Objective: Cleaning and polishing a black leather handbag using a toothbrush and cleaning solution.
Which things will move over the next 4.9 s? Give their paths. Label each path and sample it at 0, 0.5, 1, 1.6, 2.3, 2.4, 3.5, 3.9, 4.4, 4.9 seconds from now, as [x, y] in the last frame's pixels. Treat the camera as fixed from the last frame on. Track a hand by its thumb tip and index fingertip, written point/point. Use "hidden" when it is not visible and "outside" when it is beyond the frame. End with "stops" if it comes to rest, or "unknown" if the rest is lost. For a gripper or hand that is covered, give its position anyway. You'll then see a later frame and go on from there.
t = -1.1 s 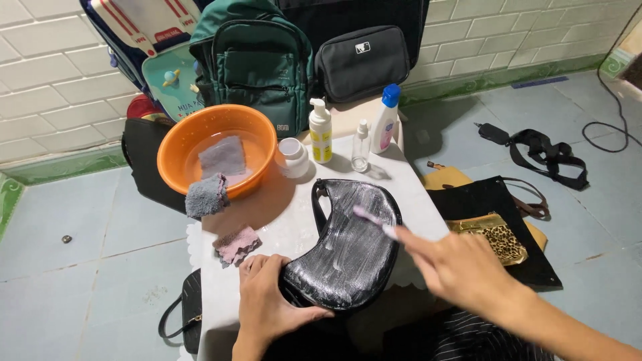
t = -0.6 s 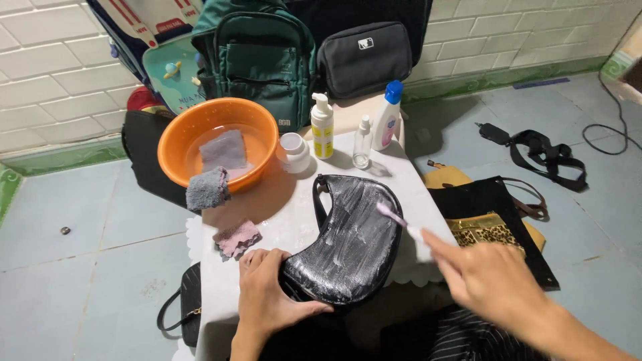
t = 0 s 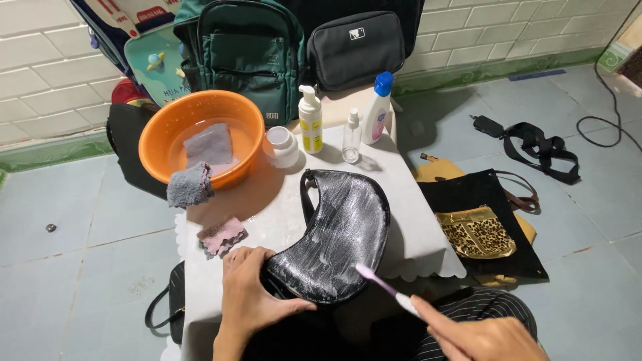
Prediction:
black leather handbag: [338, 239] [339, 240] [340, 240] [337, 242] [314, 241] [306, 244] [297, 253] [304, 267] stops
purple and white toothbrush: [399, 296] [386, 308] [390, 309] [439, 268] [423, 268] [410, 276] [375, 287] [420, 267] [411, 270] [400, 271]
left hand: [317, 308]/[274, 263] [316, 309]/[274, 262] [316, 308]/[273, 261] [323, 340]/[279, 327] [311, 289]/[327, 285] [290, 297]/[308, 289] [317, 288]/[310, 276] [307, 306]/[288, 288] [301, 302]/[279, 284] [299, 307]/[272, 284]
right hand: [446, 319]/[425, 284] [430, 333]/[418, 300] [431, 329]/[419, 301] [468, 307]/[456, 273] [446, 301]/[438, 284] [432, 305]/[424, 285] [414, 309]/[395, 280] [448, 307]/[431, 277] [439, 310]/[427, 286] [433, 305]/[416, 276]

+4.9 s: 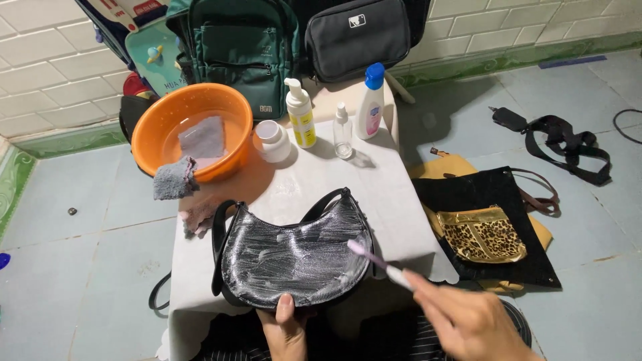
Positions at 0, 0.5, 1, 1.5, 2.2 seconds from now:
purple and white toothbrush: [391, 271] [377, 244] [377, 233] [398, 270] [398, 250]
left hand: [289, 300]/[267, 275] [270, 298]/[278, 287] [223, 299]/[243, 293] [246, 290]/[226, 299] [232, 284]/[222, 275]
right hand: [423, 308]/[406, 277] [409, 279]/[387, 248] [408, 259]/[386, 235] [445, 293]/[413, 263] [435, 263]/[408, 243]

